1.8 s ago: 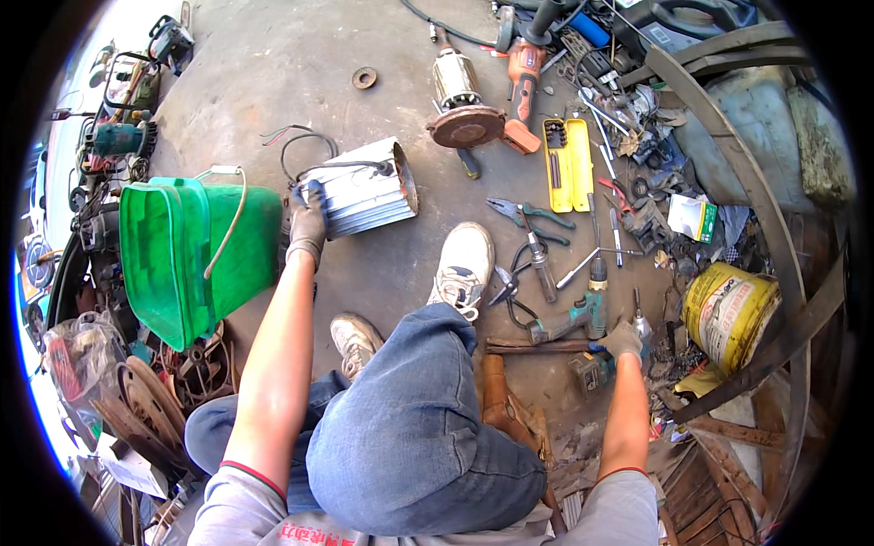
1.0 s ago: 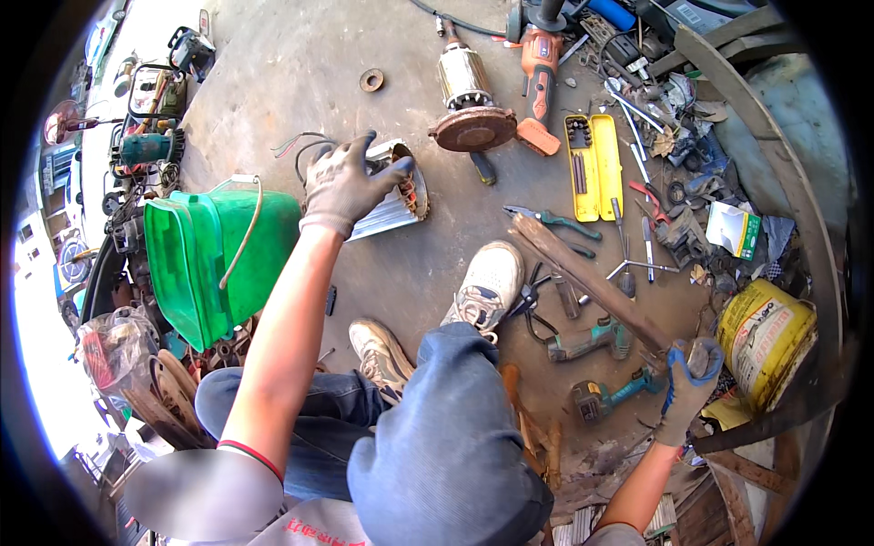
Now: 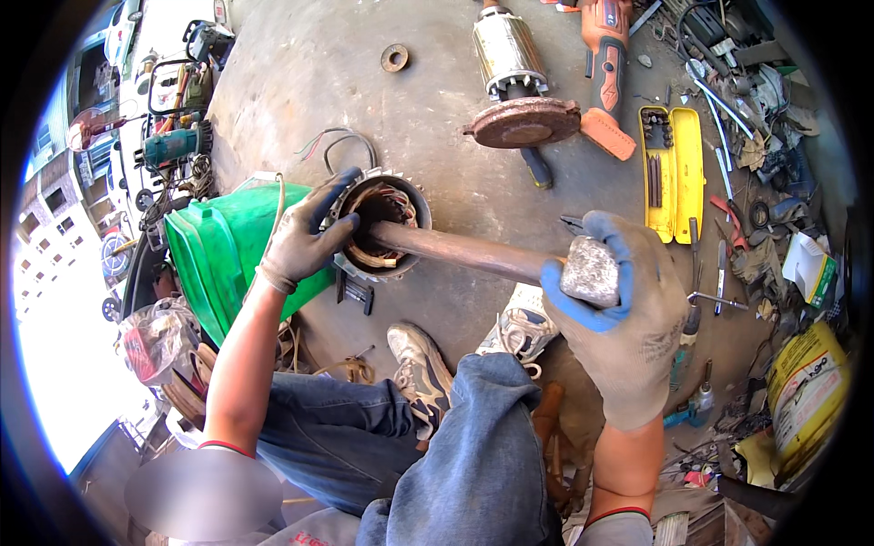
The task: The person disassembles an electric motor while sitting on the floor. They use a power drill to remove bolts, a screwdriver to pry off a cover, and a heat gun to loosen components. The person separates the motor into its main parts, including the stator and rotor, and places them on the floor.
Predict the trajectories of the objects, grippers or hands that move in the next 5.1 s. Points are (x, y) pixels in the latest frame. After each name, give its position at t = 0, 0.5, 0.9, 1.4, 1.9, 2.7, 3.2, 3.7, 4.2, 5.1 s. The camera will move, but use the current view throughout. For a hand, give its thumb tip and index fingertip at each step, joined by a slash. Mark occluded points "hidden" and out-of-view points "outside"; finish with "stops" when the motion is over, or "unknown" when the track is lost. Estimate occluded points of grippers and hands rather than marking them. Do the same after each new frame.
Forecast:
ribbed silver motor housing (stator) with black cable: (380, 225) (320, 236) (265, 278) (386, 238) (413, 236) (341, 294) (328, 285) (332, 270) (308, 263) (302, 267)
sledge hammer with wooden handle: (498, 259) (615, 314) (646, 454) hidden hidden hidden hidden hidden hidden hidden
dark claw hammer: hidden hidden hidden hidden (614, 341) (635, 344) (597, 366) (522, 276) (532, 276) (612, 305)
left hand: (353, 222)/(351, 175) (446, 224)/(435, 179) (377, 195)/(361, 177) (364, 224)/(369, 212) (413, 248)/(398, 232) (420, 229)/(395, 210) (417, 219)/(415, 222) (443, 228)/(420, 196) (441, 239)/(425, 210) (376, 251)/(350, 237)
right hand: (571, 270)/(605, 222) (710, 358)/(742, 328) (679, 442)/(705, 410) (618, 358)/(624, 339) (607, 354)/(639, 324) (618, 364)/(650, 361) (576, 400)/(611, 381) (515, 316)/(551, 287) (530, 315)/(545, 284) (608, 327)/(618, 330)

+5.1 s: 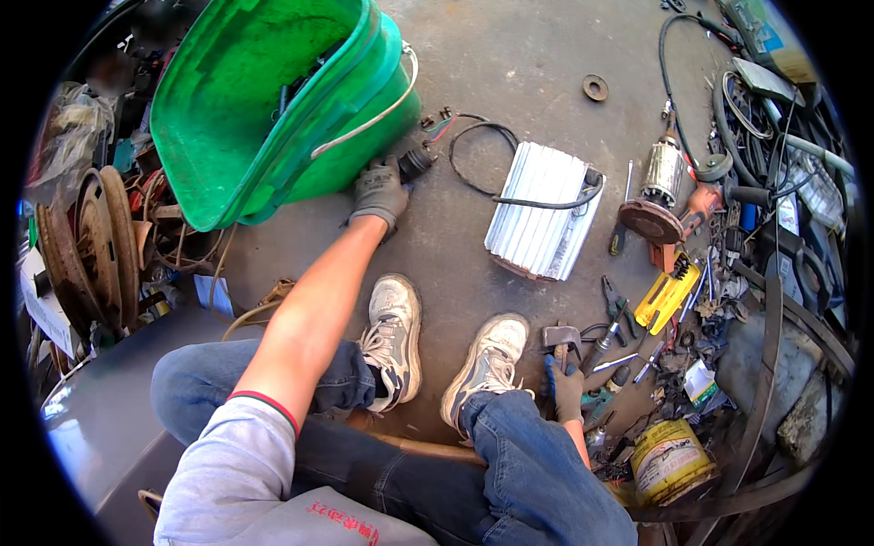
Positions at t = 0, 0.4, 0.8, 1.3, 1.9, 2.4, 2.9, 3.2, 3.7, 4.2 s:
dark claw hammer: (561, 348) (606, 351) (764, 228) (776, 57) (729, 91) (684, 121) (672, 125) (772, 95) (657, 157) (589, 380)
dark chisel with thick cylindrical head: (402, 168) (522, 159) (617, 177) (607, 174) (602, 164) (619, 178) (610, 180) (605, 168) (601, 211) (423, 153)
left hand: (408, 188)/(389, 155) (534, 176)/(533, 155) (643, 210)/(628, 198) (630, 211)/(615, 196) (625, 197)/(613, 188) (638, 212)/(620, 202) (629, 206)/(614, 197) (625, 198)/(611, 188) (623, 236)/(608, 220) (440, 176)/(427, 158)
right hand: (552, 362)/(556, 368) (591, 363)/(594, 365) (750, 280)/(759, 259) (785, 119)/(782, 104) (768, 119)/(771, 107) (703, 156)/(723, 136) (698, 151)/(717, 131) (753, 125)/(757, 113) (685, 195)/(701, 174) (574, 393)/(577, 397)

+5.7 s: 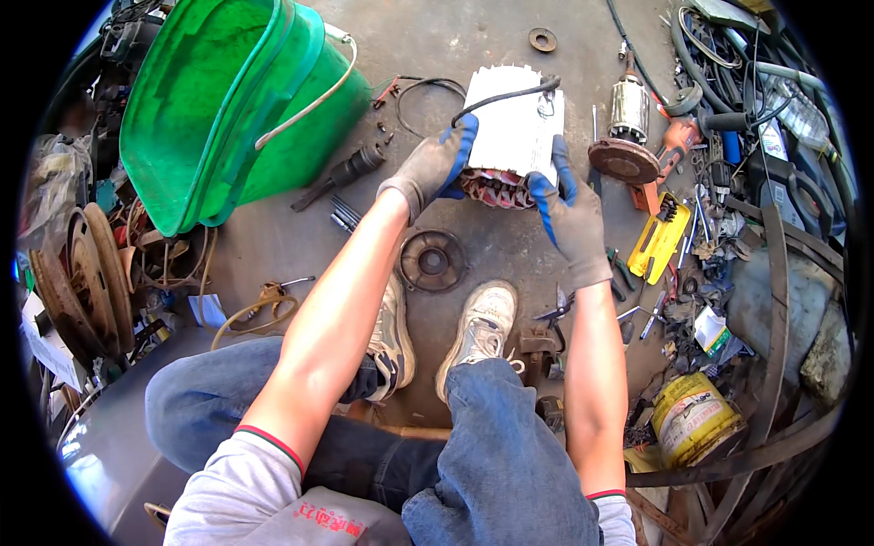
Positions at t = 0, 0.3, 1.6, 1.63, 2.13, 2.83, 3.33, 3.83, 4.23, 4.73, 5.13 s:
ribbed silver motor housing (stator) with black cable: (511, 136) (513, 119) (509, 157) (511, 158) (522, 151) (529, 152) stops
round rusty motor end cover: (432, 261) (432, 261) (432, 261) (432, 261) (432, 261) (432, 261) (432, 261) (406, 221) (390, 89) (395, 107) (410, 123)
orange air blow gun with hose: (272, 293) (272, 293) (272, 293) (272, 293) (272, 293) (281, 260) (627, 258) (570, 253) (495, 199) (518, 225) (515, 187)
left hand: (475, 153)/(471, 128) (471, 152)/(469, 93) (499, 169)/(463, 136) (500, 168)/(464, 136) (336, 256)/(319, 244) (321, 224)/(316, 213) (442, 192)/(427, 180) (384, 211)/(377, 204) (360, 100)/(357, 90) (368, 114)/(359, 93) (360, 133)/(356, 110)
right hand: (531, 174)/(554, 147) (550, 123)/(561, 120) (538, 225)/(557, 181) (539, 224)/(558, 179) (548, 210)/(564, 164) (515, 271)/(531, 230) (578, 281)/(587, 251) (547, 297)/(563, 256) (490, 241)/(505, 233) (515, 249)/(535, 251) (484, 222)/(516, 237)

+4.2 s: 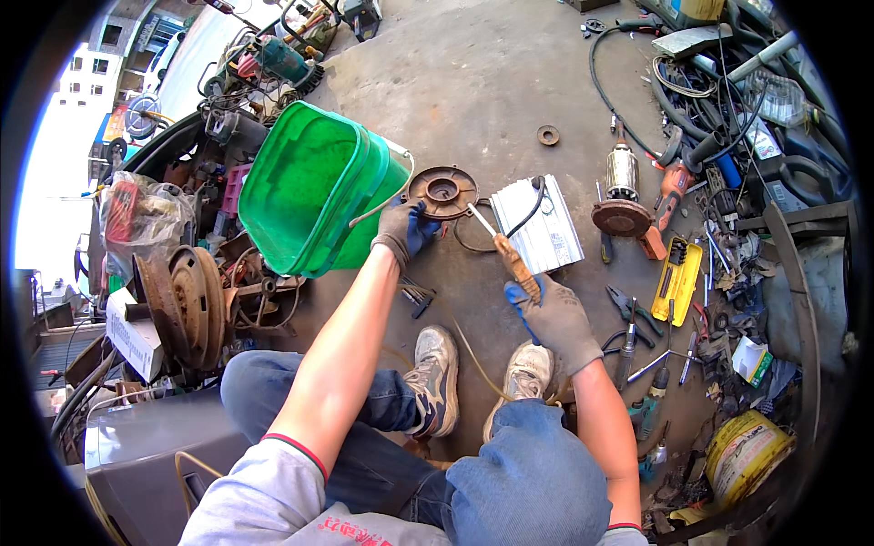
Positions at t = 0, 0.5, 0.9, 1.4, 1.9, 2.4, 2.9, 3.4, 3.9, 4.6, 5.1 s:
ribbed silver motor housing (stator) with black cable: (537, 224) (537, 224) (537, 224) (537, 224) (537, 224) (537, 224) (537, 224) (537, 231) (478, 222) (478, 204) (478, 205)
round rusty motor end cover: (442, 192) (446, 206) (458, 217) (367, 310) (365, 326) stops
orange air blow gun with hose: (513, 262) (528, 281) (523, 255) (679, 283) (643, 308) (629, 296) (625, 290) (589, 257) (533, 184) (567, 270) (563, 259)
left hand: (423, 201)/(421, 194) (428, 211)/(422, 196) (424, 225)/(421, 209) (357, 306)/(365, 298) (427, 262)/(421, 249) (463, 231)/(469, 218) (445, 213)/(455, 206) (487, 221)/(495, 219) (429, 243)/(433, 239) (427, 205)/(420, 196) (424, 205)/(417, 196)
right hand: (509, 291)/(528, 290) (527, 294)/(551, 301) (505, 278)/(536, 293) (657, 295)/(644, 291) (625, 319)/(616, 309) (605, 310)/(596, 299) (602, 302)/(592, 288) (562, 276)/(558, 266) (522, 212)/(521, 216) (557, 288)/(557, 308) (551, 271)/(559, 296)

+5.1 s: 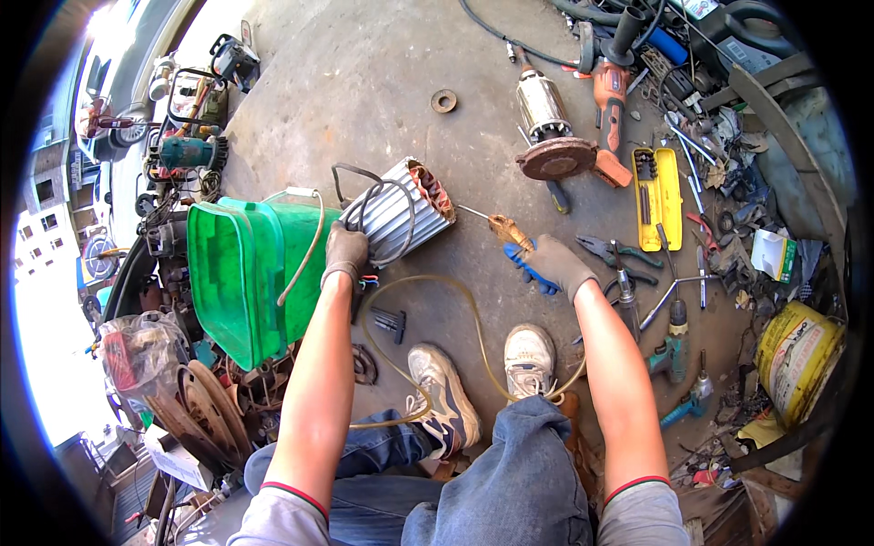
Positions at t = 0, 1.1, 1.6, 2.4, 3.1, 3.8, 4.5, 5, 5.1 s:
ribbed silver motor housing (stator) with black cable: (400, 210) (399, 209) (398, 209) (407, 212) (409, 211) (407, 207) (380, 220) (377, 229) (377, 229)
orange air blow gun with hose: (509, 232) (510, 244) (514, 251) (498, 202) (575, 222) (609, 168) (633, 242) (521, 397) (482, 378)
left hand: (351, 235)/(343, 226) (351, 233)/(344, 224) (350, 233)/(343, 224) (406, 207)/(377, 173) (403, 205)/(379, 175) (403, 201)/(382, 174) (429, 214)/(422, 186) (238, 130)/(267, 149) (189, 126)/(235, 121)
right hand: (506, 247)/(527, 266) (503, 275)/(529, 274) (513, 274)/(531, 281) (489, 222)/(509, 244) (573, 256)/(591, 253) (618, 193)/(646, 196) (630, 271)/(650, 260) (532, 381)/(555, 335) (494, 342)/(532, 294)

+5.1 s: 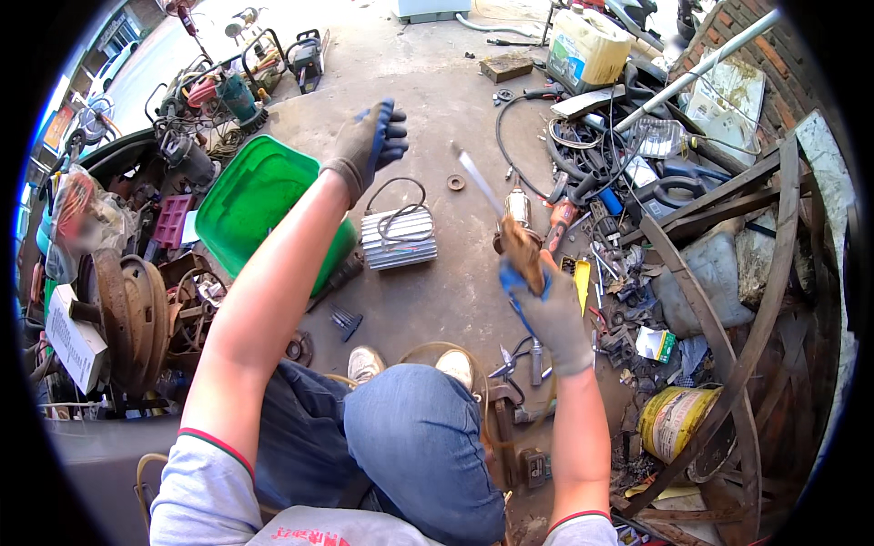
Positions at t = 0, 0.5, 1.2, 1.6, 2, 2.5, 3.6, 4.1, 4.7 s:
orange air blow gun with hose: (520, 251) (270, 92) (136, 270) (260, 366) (294, 384) stops
motor rotor with shaft and rusty end plate: (518, 212) (518, 212) (518, 212) (518, 212) (518, 212) (518, 212) (431, 286) (418, 288) (423, 292)
left hand: (393, 97)/(404, 116) (318, 115)/(334, 108) (129, 298)/(122, 298) (268, 356)/(264, 361) (314, 385)/(298, 387) (351, 331)/(349, 333) (424, 270)/(419, 248) (406, 269)/(409, 248) (421, 304)/(414, 254)
right hand: (502, 272)/(516, 267) outside (374, 54)/(392, 93) (588, 256)/(584, 275) (562, 318)/(562, 331) (543, 235)/(541, 257) (464, 328)/(483, 291) (450, 369)/(474, 296) (522, 282)/(525, 282)

